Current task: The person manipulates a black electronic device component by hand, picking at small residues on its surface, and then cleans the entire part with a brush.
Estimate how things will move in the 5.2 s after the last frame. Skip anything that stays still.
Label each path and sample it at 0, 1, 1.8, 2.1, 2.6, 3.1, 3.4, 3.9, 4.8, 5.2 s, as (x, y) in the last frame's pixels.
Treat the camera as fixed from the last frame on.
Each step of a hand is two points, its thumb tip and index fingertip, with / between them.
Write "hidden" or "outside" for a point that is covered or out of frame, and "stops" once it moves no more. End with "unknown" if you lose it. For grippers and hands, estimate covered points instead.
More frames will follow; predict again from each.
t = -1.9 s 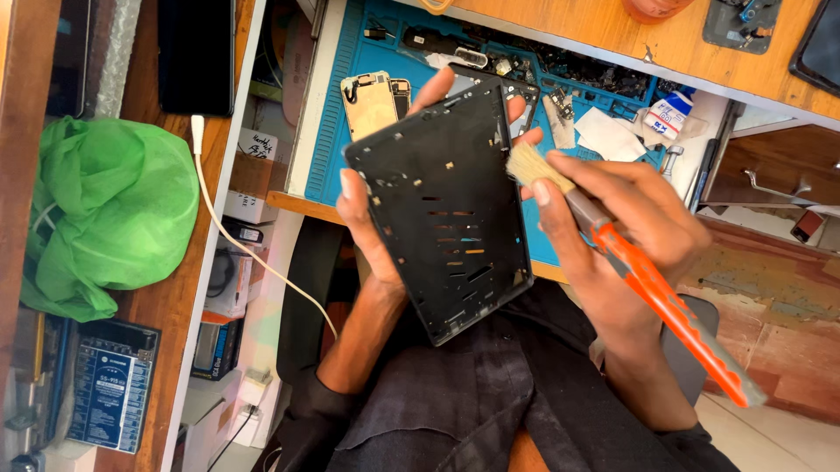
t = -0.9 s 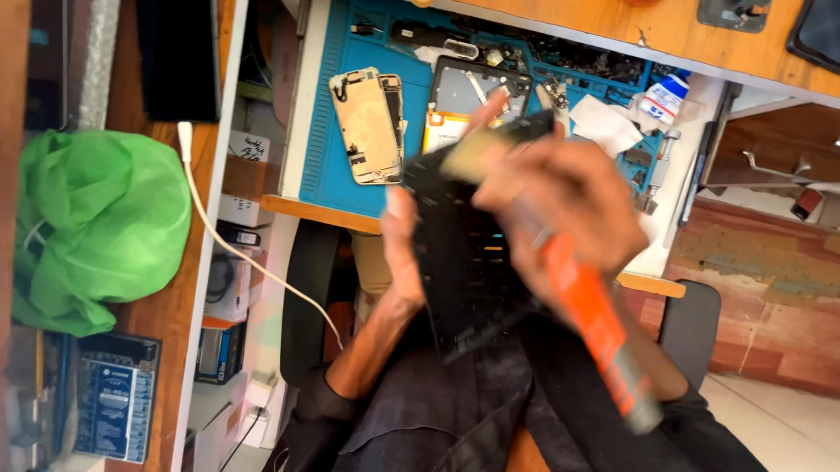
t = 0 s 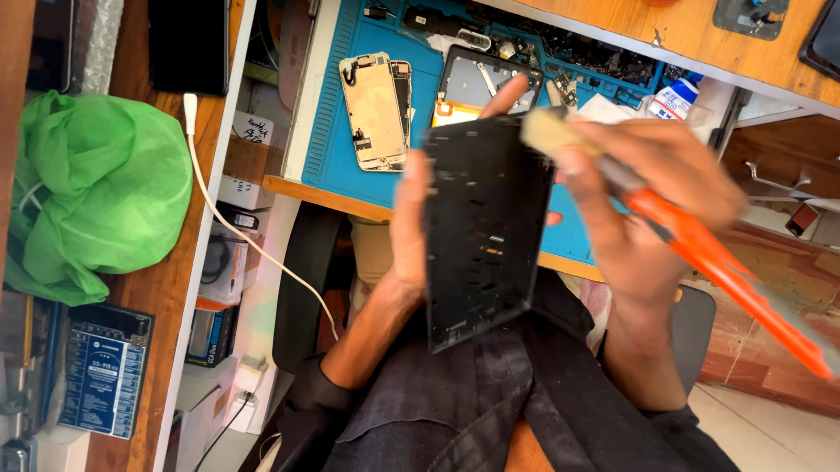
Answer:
black tablet frame: (486, 229) (440, 181) (427, 164) (431, 159) (418, 145) (544, 163) (565, 153) (533, 179) (524, 176) (527, 177)
orange-handled paintbrush: (669, 223) (547, 311) (607, 205) (582, 247) (641, 152) (628, 172) (657, 164) (626, 183) (613, 180) (619, 180)
left hand: (400, 142)/(506, 97) (358, 81)/(429, 62) (321, 86)/(413, 48) (364, 100)/(424, 75) (299, 79)/(435, 49) outside (217, 5)/outside outside outside (214, 23)/outside
right hand: (569, 151)/(590, 119) (455, 313)/(435, 302) (566, 199)/(561, 188) (509, 227)/(496, 222) (549, 192)/(550, 193) (591, 181)/(582, 192) (614, 175)/(606, 185) (582, 193)/(576, 206) (572, 193)/(567, 199) (573, 192)/(569, 201)

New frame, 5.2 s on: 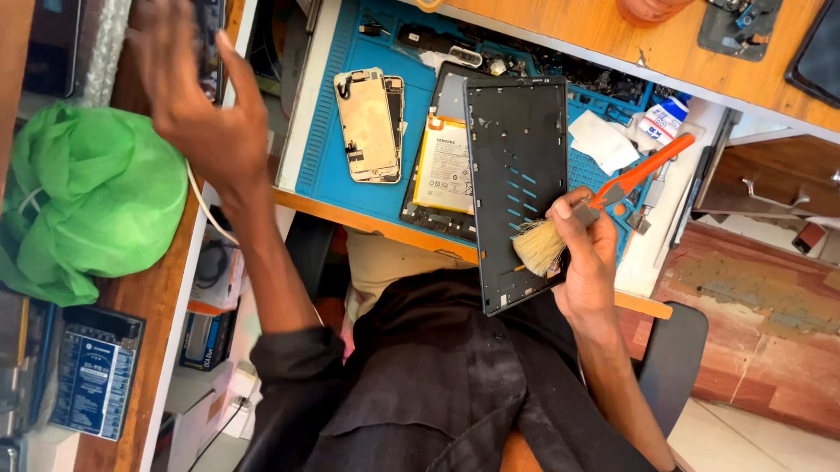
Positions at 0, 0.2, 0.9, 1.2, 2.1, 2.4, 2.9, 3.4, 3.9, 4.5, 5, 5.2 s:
black tablet frame: (518, 191) (500, 190) (477, 208) (477, 205) (425, 143) (423, 138) (493, 158) (498, 178) (496, 174) (503, 177) (521, 202) (522, 207)
orange-handled paintbrush: (606, 197) (589, 190) (551, 205) (565, 190) (674, 182) stops
small scraper blade: (623, 150) (623, 150) (623, 150) (623, 150) (623, 150) (623, 150) (714, 132) (518, 99) (515, 85) (504, 100) (492, 114) (483, 119)
left hand: (220, 43)/outside (358, 123)/(368, 83) (389, 159)/(476, 144) (389, 151)/(489, 162) (350, 95)/(404, 43) (347, 85)/(397, 36) (409, 102)/(490, 51) (435, 152)/(514, 142) (431, 167)/(517, 139) (444, 178)/(509, 114) (453, 170)/(524, 160) (442, 143)/(520, 131)
right hand: (563, 207)/(560, 216) (543, 206)/(541, 213) (512, 166)/(504, 131) (546, 159)/(523, 123) (646, 168)/(684, 153) (611, 168)/(623, 146) (706, 144)/(696, 143) (528, 114)/(535, 83) (518, 110)/(536, 87) (506, 123)/(520, 106) (500, 131)/(512, 110) (487, 137)/(498, 107)

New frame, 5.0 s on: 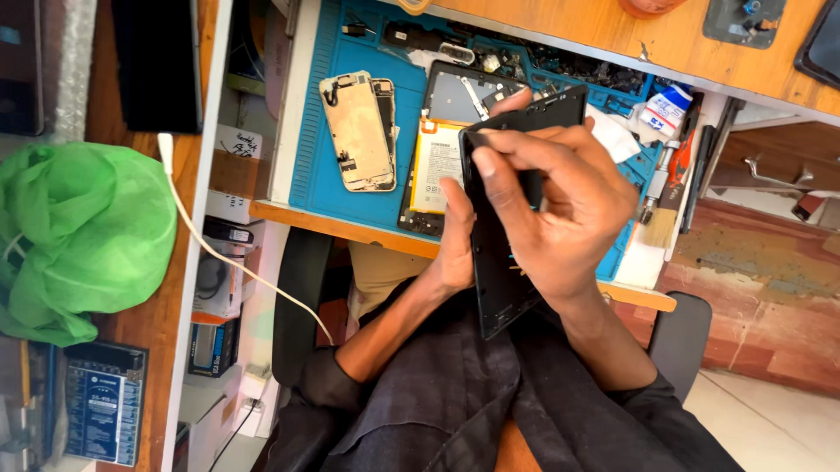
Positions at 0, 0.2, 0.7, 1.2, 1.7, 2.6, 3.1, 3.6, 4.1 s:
black tablet frame: (514, 210) (515, 218) (484, 193) (479, 175) (468, 169) (476, 156) (477, 209) (483, 137) (511, 177)
small scraper blade: (476, 139) (467, 143) (434, 219) (418, 273) (414, 267) (404, 281) (508, 135) (586, 105) (436, 114)
left hand: (443, 182)/(516, 164) (429, 158)/(509, 137) (398, 110)/(478, 72) (398, 91)/(469, 63) (381, 88)/(451, 50) (397, 71)/(478, 51) (412, 87)/(522, 81) (504, 252)/(303, 77) (542, 261)/(375, 75)
right hand: (486, 152)/(498, 130) (474, 157)/(483, 127) (448, 222)/(442, 199) (436, 272)/(424, 251) (433, 276)/(415, 261) (433, 282)/(417, 259) (523, 128)/(526, 118) (588, 100)/(597, 94) (470, 130)/(485, 107)

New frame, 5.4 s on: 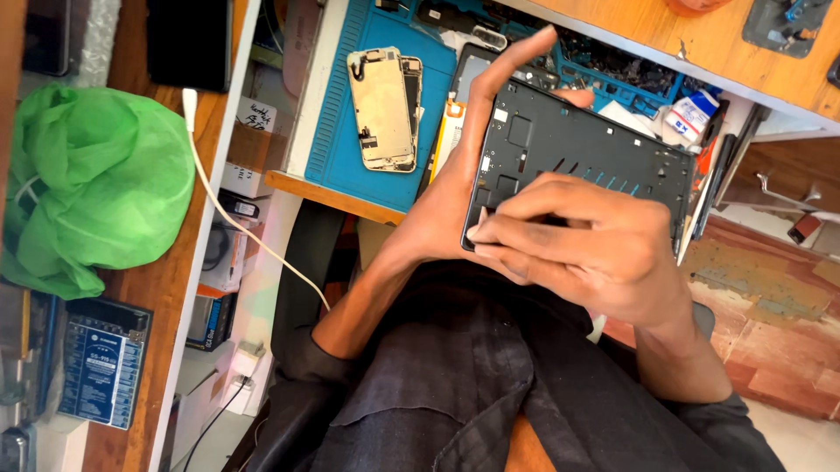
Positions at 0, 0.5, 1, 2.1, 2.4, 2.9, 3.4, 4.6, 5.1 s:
black tablet frame: (581, 170) (573, 177) (555, 171) (534, 232) (538, 219) (538, 205) (519, 199) (512, 163) (513, 160)
small scraper blade: (475, 236) (472, 240) (489, 228) (520, 106) (489, 125) (474, 161) (454, 251) (448, 267) (446, 295)
left hand: (553, 287)/(524, 47) (544, 249)/(532, 121) (551, 292)/(541, 121) (478, 128)/(564, 138) (471, 111)/(562, 110) (457, 97)/(533, 87) (429, 107)/(507, 83) (432, 64)/(495, 60) (429, 55)/(555, 66)
right hand: (490, 244)/(486, 216) (485, 256)/(481, 229) (508, 236)/(501, 210) (526, 117)/(547, 99) (501, 136)/(509, 119) (485, 178)/(488, 156) (466, 255)/(455, 242) (458, 284)/(448, 265) (466, 293)/(454, 281)

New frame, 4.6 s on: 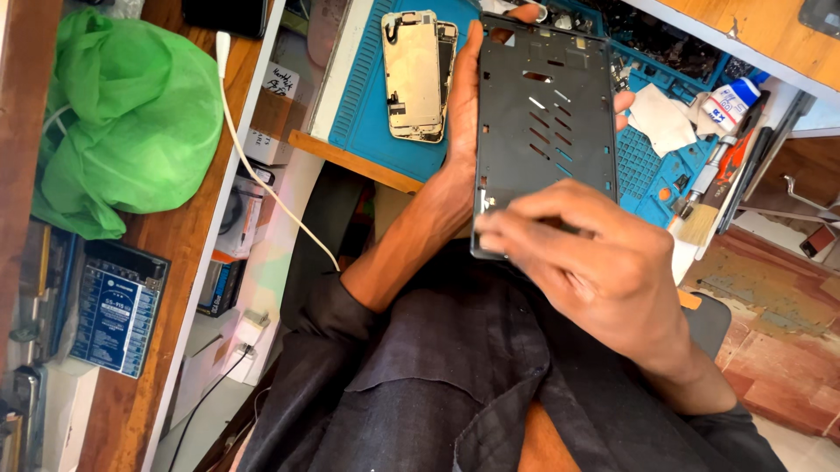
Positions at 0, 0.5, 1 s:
black tablet frame: (546, 138) (547, 135) (512, 165)
small scraper blade: (480, 233) (476, 263) (633, 203)
left hand: (471, 28)/(539, 26) (470, 17)/(600, 37) (431, 50)/(500, 43)
right hand: (489, 252)/(482, 230) (496, 262)/(487, 247) (633, 194)/(622, 190)

